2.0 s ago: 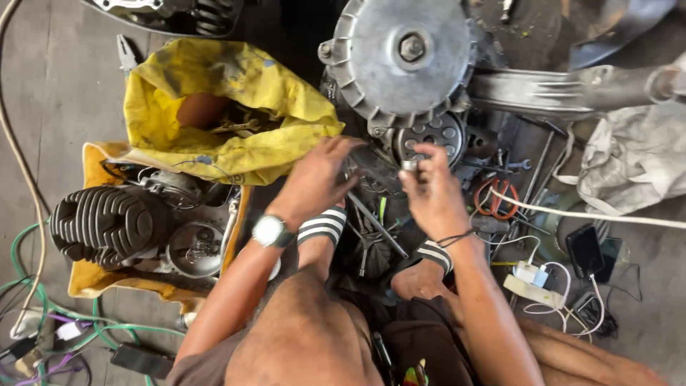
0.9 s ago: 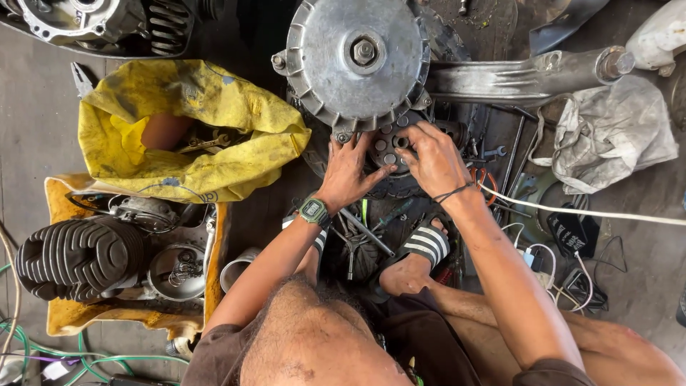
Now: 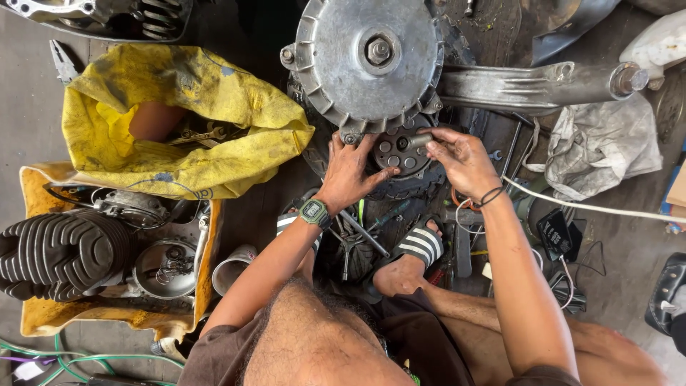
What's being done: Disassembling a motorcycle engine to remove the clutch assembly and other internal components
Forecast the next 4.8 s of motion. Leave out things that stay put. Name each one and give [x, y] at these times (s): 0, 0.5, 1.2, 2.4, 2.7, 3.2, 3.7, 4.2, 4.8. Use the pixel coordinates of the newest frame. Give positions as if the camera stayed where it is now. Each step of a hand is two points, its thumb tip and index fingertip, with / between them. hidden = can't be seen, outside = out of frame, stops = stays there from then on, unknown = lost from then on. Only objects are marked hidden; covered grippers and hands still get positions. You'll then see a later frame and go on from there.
short cylindrical metal socket: [420, 139] [411, 148] [405, 158] [406, 129] [408, 129] [413, 126] [415, 127] hidden hidden
left hand: [394, 172]/[380, 129] [399, 169]/[397, 139] [400, 165]/[398, 150] [396, 159]/[385, 112] [396, 160]/[386, 113] [396, 161]/[385, 110] [399, 160]/[389, 109] [402, 155]/[399, 127] [411, 148]/[406, 117]
right hand: [430, 148]/[423, 136] [420, 157]/[414, 138] [405, 170]/[405, 147] [400, 138]/[411, 124] [403, 138]/[411, 125] [408, 134]/[420, 123] [408, 139]/[421, 126] [412, 138]/[426, 128] [427, 111]/[437, 106]

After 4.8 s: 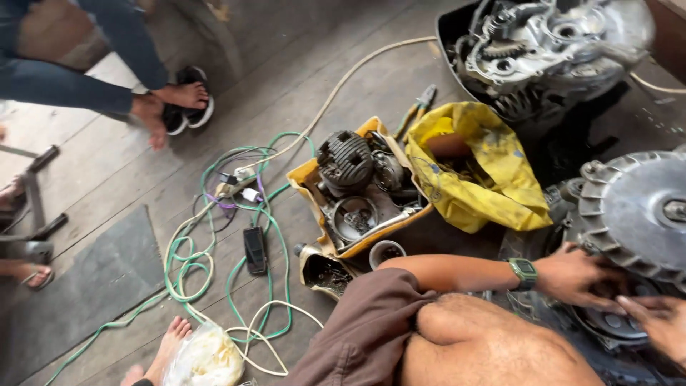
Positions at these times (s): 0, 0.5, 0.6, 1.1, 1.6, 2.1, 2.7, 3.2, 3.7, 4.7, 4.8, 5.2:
short cylindrical metal socket: hidden hidden hidden hidden hidden [648, 296] [665, 292] [677, 300] [652, 296] [656, 292] [649, 295] [655, 292]
left hand: [609, 309]/[615, 285] [601, 308]/[602, 296] [601, 313]/[606, 301] [618, 292]/[614, 286] [637, 290]/[624, 276] [642, 292]/[605, 284] [618, 292]/[601, 281] [617, 289]/[599, 281] [615, 293]/[596, 281] [640, 291]/[603, 277] [645, 292]/[606, 276] [655, 287]/[620, 276]
right hand: [621, 299]/[632, 305] [608, 313]/[613, 319] [607, 318]/[610, 325] [618, 300]/[618, 299] [668, 319]/[674, 308] [650, 300]/[654, 298] [666, 295]/[665, 292] [671, 300]/[673, 296] [642, 299]/[656, 298] [642, 297]/[663, 293] [640, 297]/[662, 295] [634, 295]/[659, 297]

